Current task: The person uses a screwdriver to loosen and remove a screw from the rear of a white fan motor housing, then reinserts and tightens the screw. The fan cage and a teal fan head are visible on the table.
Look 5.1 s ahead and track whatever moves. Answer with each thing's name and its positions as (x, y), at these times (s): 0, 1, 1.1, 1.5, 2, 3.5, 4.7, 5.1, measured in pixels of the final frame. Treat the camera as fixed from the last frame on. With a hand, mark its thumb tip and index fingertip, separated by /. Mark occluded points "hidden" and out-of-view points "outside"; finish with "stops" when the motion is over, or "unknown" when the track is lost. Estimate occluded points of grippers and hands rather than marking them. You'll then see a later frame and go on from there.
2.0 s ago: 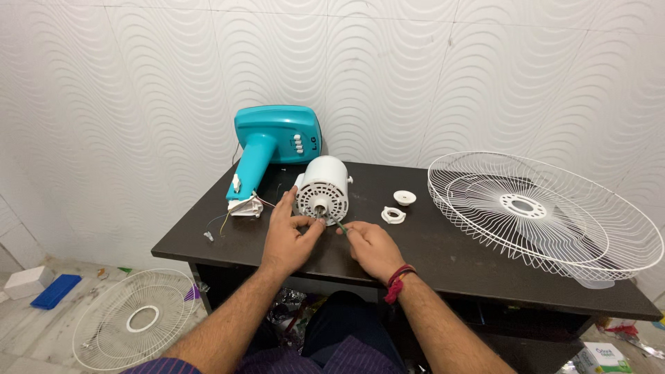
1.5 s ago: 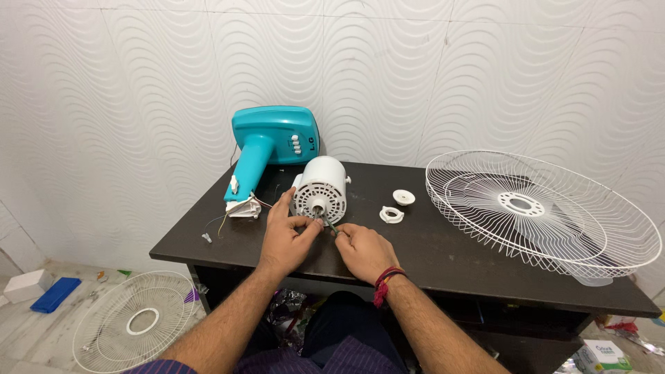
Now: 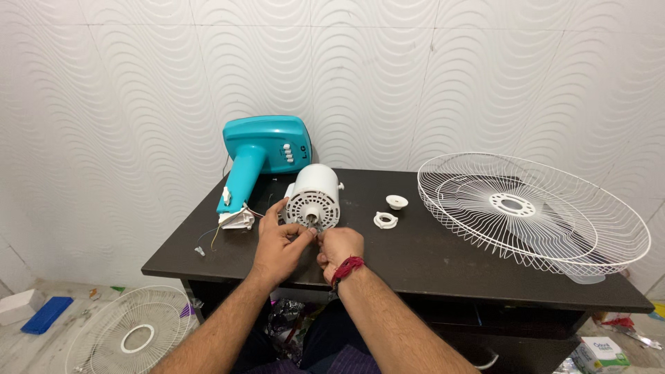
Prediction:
right hand: (321, 234)/(322, 233) (326, 231)/(320, 232) (328, 235)/(323, 233) (321, 233)/(315, 232) (317, 231)/(318, 233) (326, 243)/(320, 247) (327, 240)/(319, 241) (318, 235)/(309, 236)

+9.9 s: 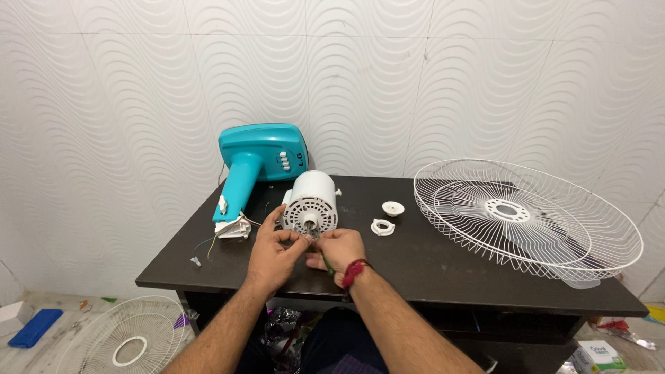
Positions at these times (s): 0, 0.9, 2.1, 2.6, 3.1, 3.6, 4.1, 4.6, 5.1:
green-handled screwdriver: (324, 258) (329, 246) (316, 260) (318, 260) (319, 258) (322, 260) (327, 257) (325, 239) (327, 248)
left hand: (308, 239)/(306, 245) (315, 248)/(307, 245) (312, 244)/(308, 241) (312, 244)/(306, 241) (288, 242)/(287, 209) (290, 228)/(288, 209) (291, 224)/(291, 199) stops
right hand: (314, 238)/(313, 239) (340, 244)/(329, 254) (314, 251)/(313, 256) (315, 250)/(314, 257) (317, 248)/(315, 254) (322, 248)/(317, 252) (319, 245)/(321, 250) (324, 246)/(327, 251) (326, 237)/(320, 242)

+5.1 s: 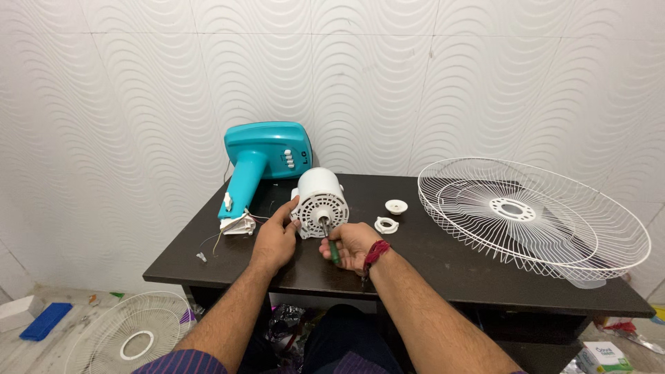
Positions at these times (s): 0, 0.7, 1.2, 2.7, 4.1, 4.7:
green-handled screwdriver: (332, 247) (336, 236) (345, 250) (349, 235) (360, 214) (370, 220)
left hand: (298, 224)/(296, 201) (299, 223)/(297, 199) (299, 223)/(297, 199) (319, 226)/(324, 218) (319, 229)/(318, 188) (317, 228)/(309, 184)
right hand: (331, 236)/(326, 241) (337, 232)/(334, 242) (335, 234)/(333, 238) (351, 217)/(345, 219) (356, 214)/(363, 212) (363, 217)/(361, 212)

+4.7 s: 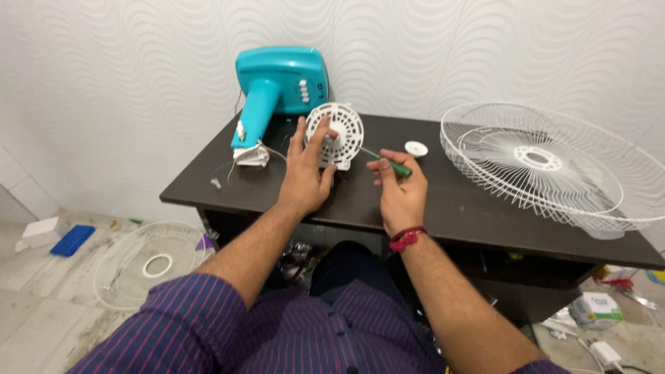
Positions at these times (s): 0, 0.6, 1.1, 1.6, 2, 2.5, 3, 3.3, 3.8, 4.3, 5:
green-handled screwdriver: (389, 163) (383, 169) (380, 160) (371, 159) (367, 158) (360, 146) (355, 143) (356, 145) (362, 133) (365, 138) (374, 161)
left hand: (331, 169)/(326, 120) (333, 174)/(327, 126) (332, 176)/(328, 131) (332, 176)/(327, 128) (333, 178)/(328, 132) (331, 180)/(327, 135) (331, 155)/(337, 147) (330, 153)/(338, 146) (340, 142)/(344, 146) (331, 138)/(348, 119) (330, 152)/(340, 143)
right hand: (382, 159)/(380, 155) (371, 162)/(375, 160) (369, 147)/(362, 153) (363, 150)/(358, 152) (355, 150)/(356, 154) (350, 147)/(358, 148) (348, 141)/(358, 137) (346, 145)/(348, 142) (351, 132)/(360, 135) (356, 141)/(365, 124) (366, 161)/(373, 152)

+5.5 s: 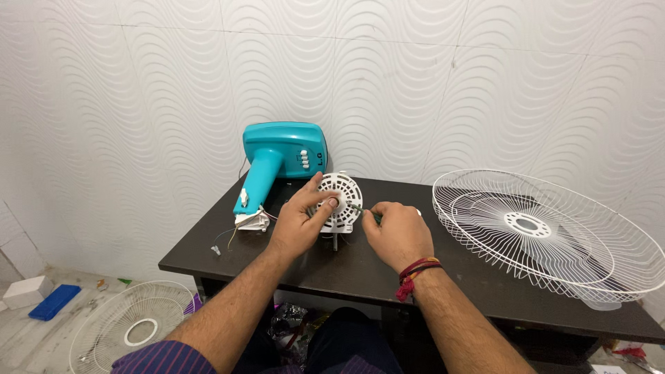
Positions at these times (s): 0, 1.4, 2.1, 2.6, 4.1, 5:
green-handled screwdriver: (371, 214) hidden (371, 193) (369, 199) stops
left hand: (335, 202)/(340, 193) (344, 203)/(334, 180) (341, 202)/(336, 192) (343, 203)/(334, 184) (344, 202)/(341, 195) (348, 202)/(343, 196)
right hand: (366, 214)/(373, 218) (363, 189)/(371, 189) (360, 186)/(369, 193) (360, 196)/(368, 194) (374, 191)/(370, 197) (368, 199)/(378, 196)

